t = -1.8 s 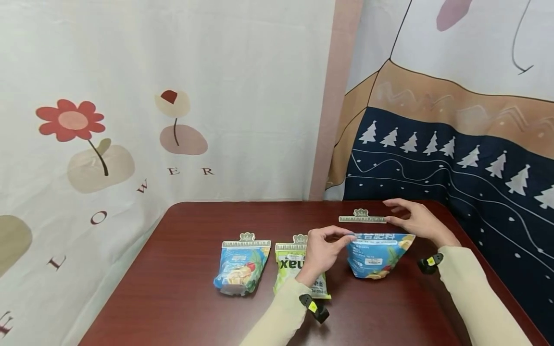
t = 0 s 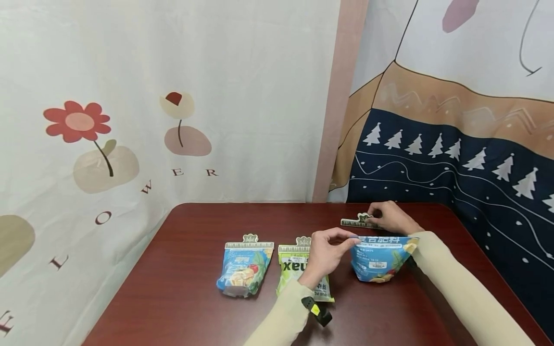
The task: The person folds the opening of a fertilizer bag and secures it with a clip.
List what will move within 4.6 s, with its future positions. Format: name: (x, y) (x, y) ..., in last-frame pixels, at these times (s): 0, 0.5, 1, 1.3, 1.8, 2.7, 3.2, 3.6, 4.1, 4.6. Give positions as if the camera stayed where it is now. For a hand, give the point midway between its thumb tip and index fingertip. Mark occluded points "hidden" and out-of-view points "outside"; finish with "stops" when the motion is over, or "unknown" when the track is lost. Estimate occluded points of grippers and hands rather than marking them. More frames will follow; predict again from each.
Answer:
piano-key patterned bag clip: (363, 222) (364, 224) (366, 224) (370, 223) (381, 218) (394, 217) (393, 223) (390, 229) (387, 236) (385, 238)
right hand: (360, 220) (360, 222) (364, 222) (369, 221) (380, 214) (395, 213) (396, 220) (394, 226) (391, 231) (385, 235)

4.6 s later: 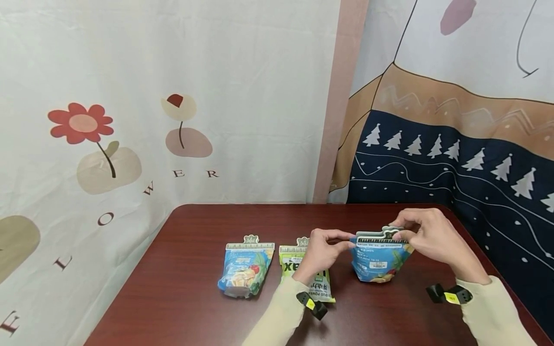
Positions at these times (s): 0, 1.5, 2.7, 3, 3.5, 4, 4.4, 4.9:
blue fertilizer bag: (380, 259) (380, 260) (380, 259) (380, 263) (381, 270) (379, 271) stops
piano-key patterned bag clip: (385, 237) (385, 238) (383, 233) (380, 231) (378, 234) (375, 239) (373, 243) (372, 246)
left hand: (349, 241) (350, 244) (347, 239) (345, 236) (346, 238) (343, 244) (341, 247) (340, 248)
right hand: (385, 234) (385, 235) (401, 238) (398, 236) (395, 241) (391, 247) (391, 253) (391, 255)

